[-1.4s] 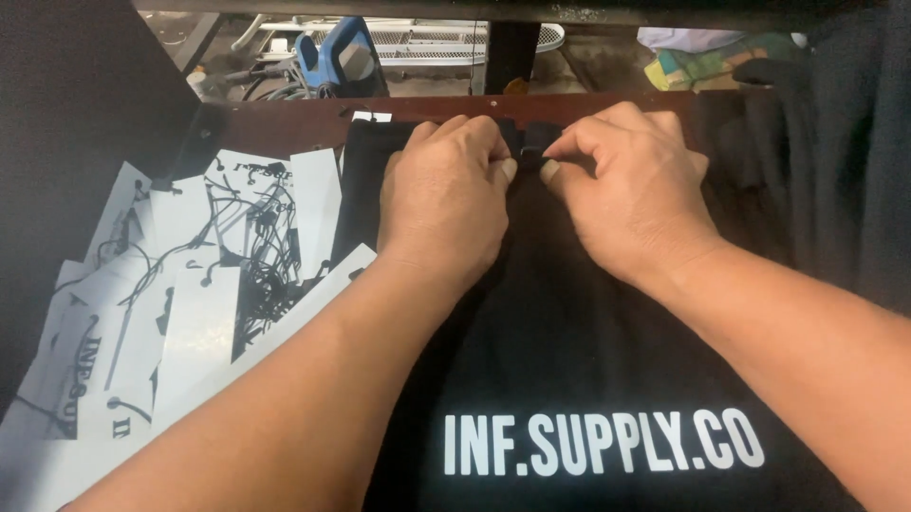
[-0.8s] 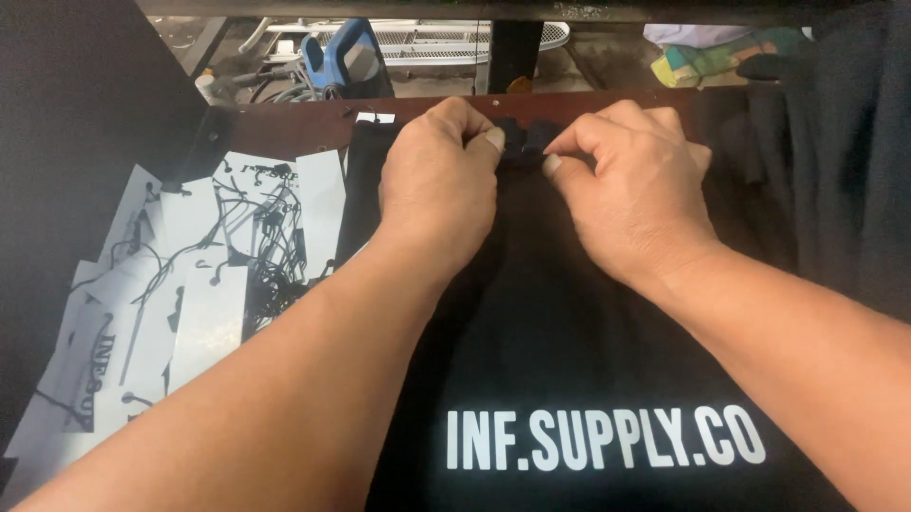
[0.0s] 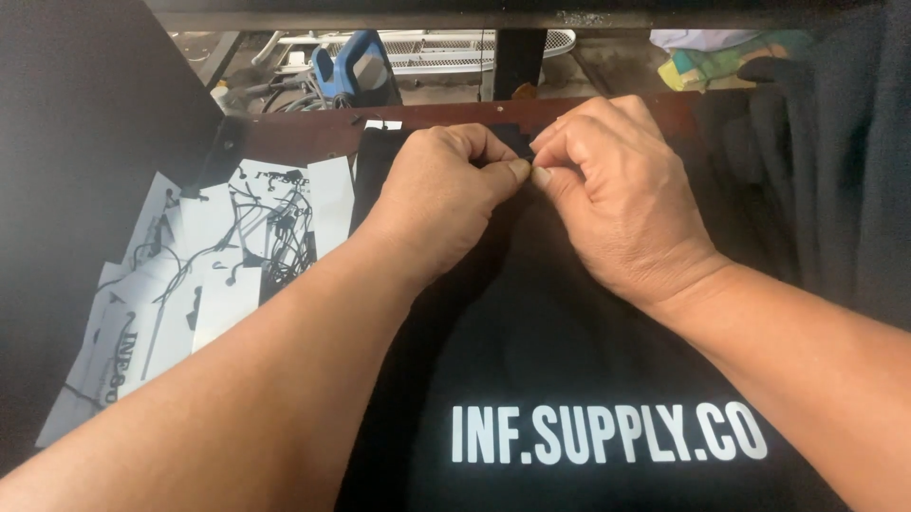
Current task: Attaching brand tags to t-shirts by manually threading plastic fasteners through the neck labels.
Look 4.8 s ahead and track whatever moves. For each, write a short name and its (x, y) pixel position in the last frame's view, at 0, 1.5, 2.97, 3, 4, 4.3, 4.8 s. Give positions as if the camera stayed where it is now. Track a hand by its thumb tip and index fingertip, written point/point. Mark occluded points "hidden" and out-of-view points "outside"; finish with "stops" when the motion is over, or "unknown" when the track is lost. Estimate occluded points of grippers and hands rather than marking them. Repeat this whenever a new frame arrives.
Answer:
left hand: (522, 170)/(515, 187) (497, 151)/(505, 174) (503, 154)/(511, 175) (503, 153)/(511, 174) (495, 159)/(508, 174) (508, 163)/(513, 181) (511, 161)/(512, 179)
right hand: (548, 166)/(548, 168) (565, 153)/(571, 144) (550, 167)/(553, 174) stops

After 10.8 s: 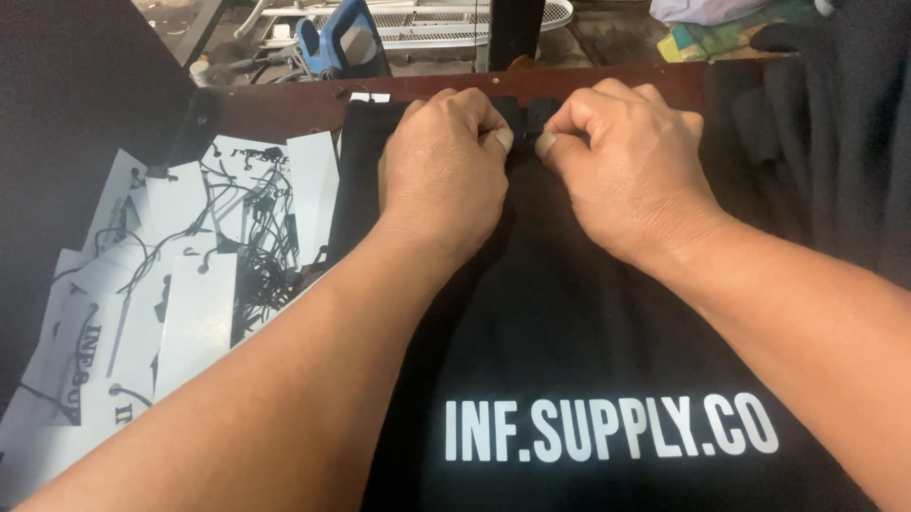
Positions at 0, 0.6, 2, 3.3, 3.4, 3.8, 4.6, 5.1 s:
right hand: (548, 136)/(555, 155) (547, 139)/(555, 152) (548, 127)/(551, 156) (546, 128)/(549, 151) (545, 129)/(548, 151) (543, 129)/(548, 147) (541, 131)/(541, 142) (557, 145)/(557, 141)

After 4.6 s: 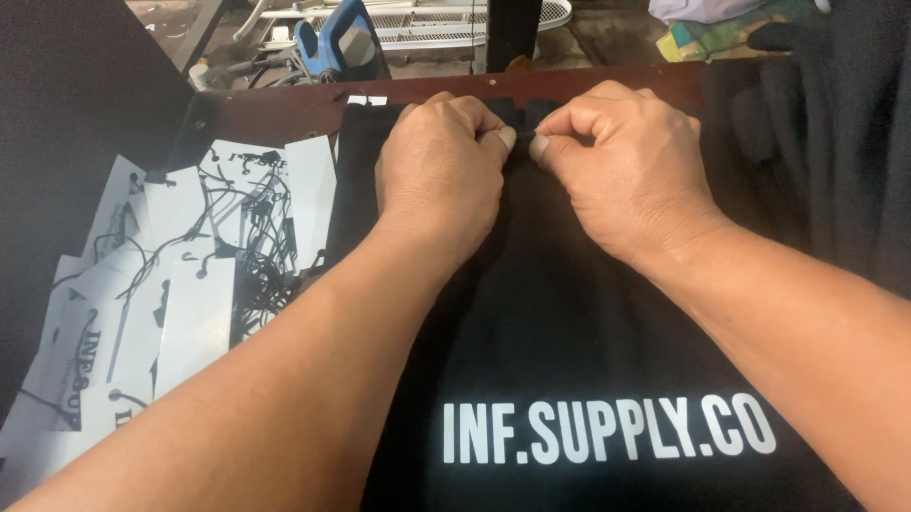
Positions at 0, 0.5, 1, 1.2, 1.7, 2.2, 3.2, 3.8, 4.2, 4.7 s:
white brand tag with black fastener: hidden hidden (304, 291) (324, 282) hidden hidden (391, 283) hidden hidden hidden
left hand: (502, 131)/(496, 160) (502, 129)/(500, 158) (507, 134)/(501, 159) (510, 134)/(508, 153) (514, 131)/(515, 148) (509, 144)/(509, 158) (472, 89)/(485, 113) (493, 140)/(498, 145) (511, 132)/(513, 141) (485, 98)/(485, 93)
right hand: (539, 134)/(539, 145) (555, 148)/(555, 143) (552, 148)/(553, 144) (550, 150)/(552, 145) (551, 149)/(549, 145) (549, 145)/(552, 147) (551, 148)/(550, 144) (549, 142)/(549, 143) (549, 140)/(546, 138) (569, 111)/(573, 126)

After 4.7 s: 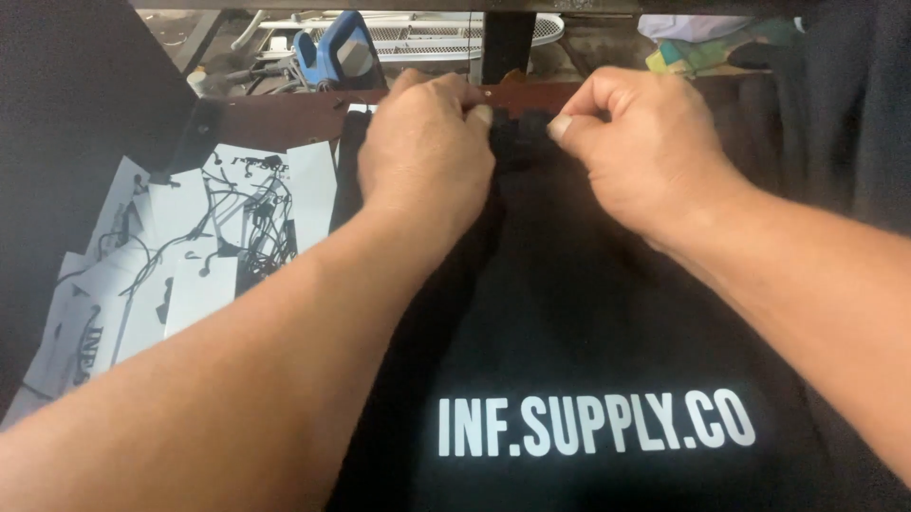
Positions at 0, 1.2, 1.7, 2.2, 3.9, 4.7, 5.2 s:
black folded t-shirt with white logo: (575, 351) (545, 357) (535, 347) (528, 344) outside outside outside
white brand tag with black fastener: hidden (484, 235) (473, 246) (460, 255) outside outside outside
left hand: (479, 108)/(480, 104) outside/(698, 433) outside outside outside outside/(826, 237) (658, 160)/(620, 135)
right hand: (560, 122)/(563, 136) (713, 402)/(689, 403) (840, 336)/(827, 334) (761, 203)/(713, 270) outside unknown

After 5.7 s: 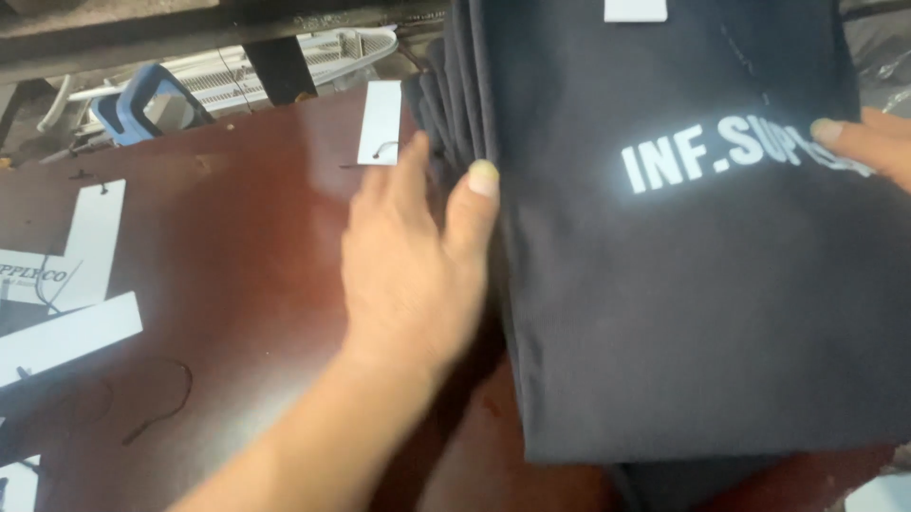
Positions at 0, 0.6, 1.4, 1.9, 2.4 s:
black folded t-shirt with white logo: (719, 178) (685, 213) (731, 194) (751, 205) (648, 112)
white brand tag with black fastener: (635, 9) outside stops
stack of folded black t-shirts: (683, 469) (721, 238) (804, 250) stops
left hand: (478, 174)/(418, 140) (407, 64)/(411, 125) outside (837, 70)/outside outside
right hand: (822, 128)/(806, 126) (833, 92)/(863, 70) outside outside outside

